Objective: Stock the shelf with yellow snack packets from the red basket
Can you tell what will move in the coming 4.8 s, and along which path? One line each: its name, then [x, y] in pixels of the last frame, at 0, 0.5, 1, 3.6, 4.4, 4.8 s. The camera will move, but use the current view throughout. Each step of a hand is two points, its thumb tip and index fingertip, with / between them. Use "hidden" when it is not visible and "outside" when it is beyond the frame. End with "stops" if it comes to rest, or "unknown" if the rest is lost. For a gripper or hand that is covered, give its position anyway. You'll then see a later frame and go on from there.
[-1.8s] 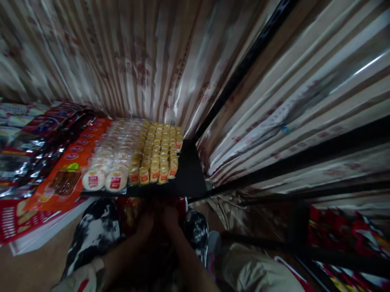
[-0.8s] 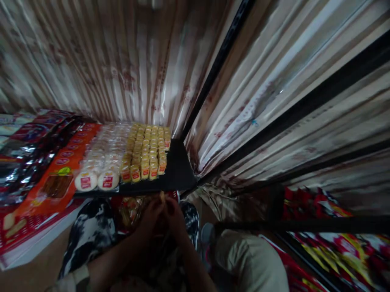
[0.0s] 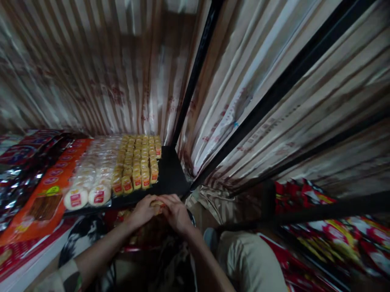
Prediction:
yellow snack packet: [157, 206] [165, 185] [165, 161] [160, 157] stops
yellow snack packet: hidden hidden hidden [136, 222] [161, 198] [173, 171]
left hand: [159, 205]/[162, 203] [165, 182]/[167, 174] [158, 163]/[163, 159] [133, 220]/[138, 222] [160, 192]/[162, 189] [170, 182]/[172, 170]
right hand: [163, 208]/[156, 196] [166, 190]/[165, 182] [165, 164]/[165, 161] unknown

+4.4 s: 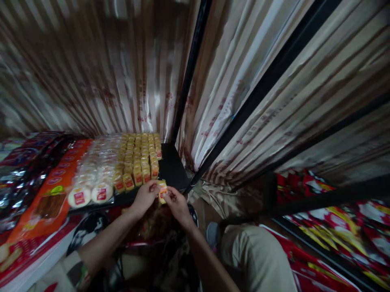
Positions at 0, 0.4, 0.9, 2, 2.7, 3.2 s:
yellow snack packet: [162, 191] [173, 166] [161, 155] hidden hidden hidden
left hand: [161, 186]/[162, 183] [170, 176]/[172, 165] [162, 170]/[165, 164] [164, 160]/[164, 157] stops
right hand: [164, 193]/[163, 188] [173, 170]/[173, 167] [162, 158]/[163, 156] [162, 157]/[162, 154] [162, 158]/[162, 153] [164, 159]/[164, 154]

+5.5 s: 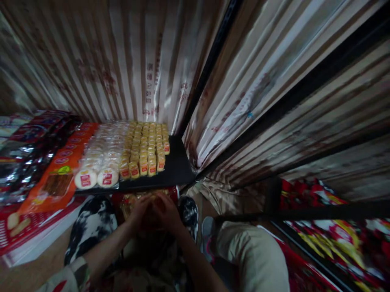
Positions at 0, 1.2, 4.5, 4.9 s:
yellow snack packet: [152, 199] [177, 168] [167, 152] [167, 152]
left hand: [152, 198]/[153, 197] [172, 181]/[168, 179] [151, 204]/[151, 201] [143, 202]/[147, 197]
right hand: [156, 206]/[156, 195] [178, 169]/[180, 161] [155, 204]/[152, 200] [156, 202]/[157, 191]

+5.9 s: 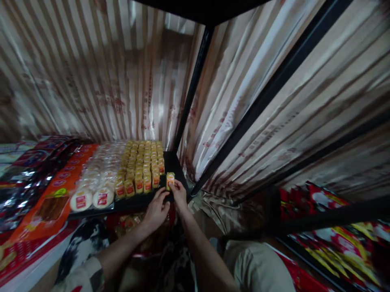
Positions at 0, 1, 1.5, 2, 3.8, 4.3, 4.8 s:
yellow snack packet: [170, 180] [162, 170] stops
yellow snack packet: hidden hidden hidden hidden hidden [149, 215] [165, 183]
left hand: [167, 202]/[170, 193] [167, 185]/[163, 179] unknown
right hand: [170, 184]/[171, 181] [165, 174]/[165, 172] [164, 174]/[165, 175] [164, 175]/[165, 174] [145, 224]/[140, 219] [153, 220]/[153, 211] [168, 185]/[169, 179]

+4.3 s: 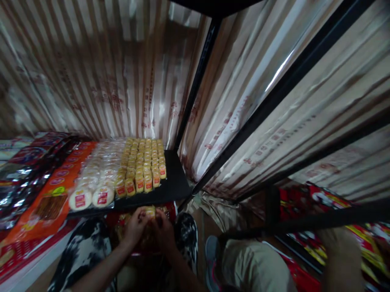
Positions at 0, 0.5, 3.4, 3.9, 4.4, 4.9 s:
yellow snack packet: [149, 213] [166, 181] [163, 173] stops
left hand: [148, 214]/[148, 210] [163, 193]/[162, 186] [165, 190]/[165, 180] [165, 192]/[166, 180] [165, 191]/[166, 180] [165, 187]/[164, 179]
right hand: [154, 219]/[154, 209] [169, 184]/[170, 178] unknown

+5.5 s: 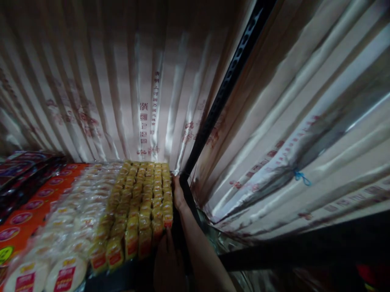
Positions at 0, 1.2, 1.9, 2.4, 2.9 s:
left hand: [173, 249]/[167, 230] outside/[160, 268] [148, 283]/[154, 260] [167, 261]/[161, 239] [165, 265]/[158, 242]
right hand: [177, 175]/[165, 174] [161, 258]/[156, 249] [160, 260]/[152, 245] [171, 230]/[175, 216] [170, 230]/[172, 215]

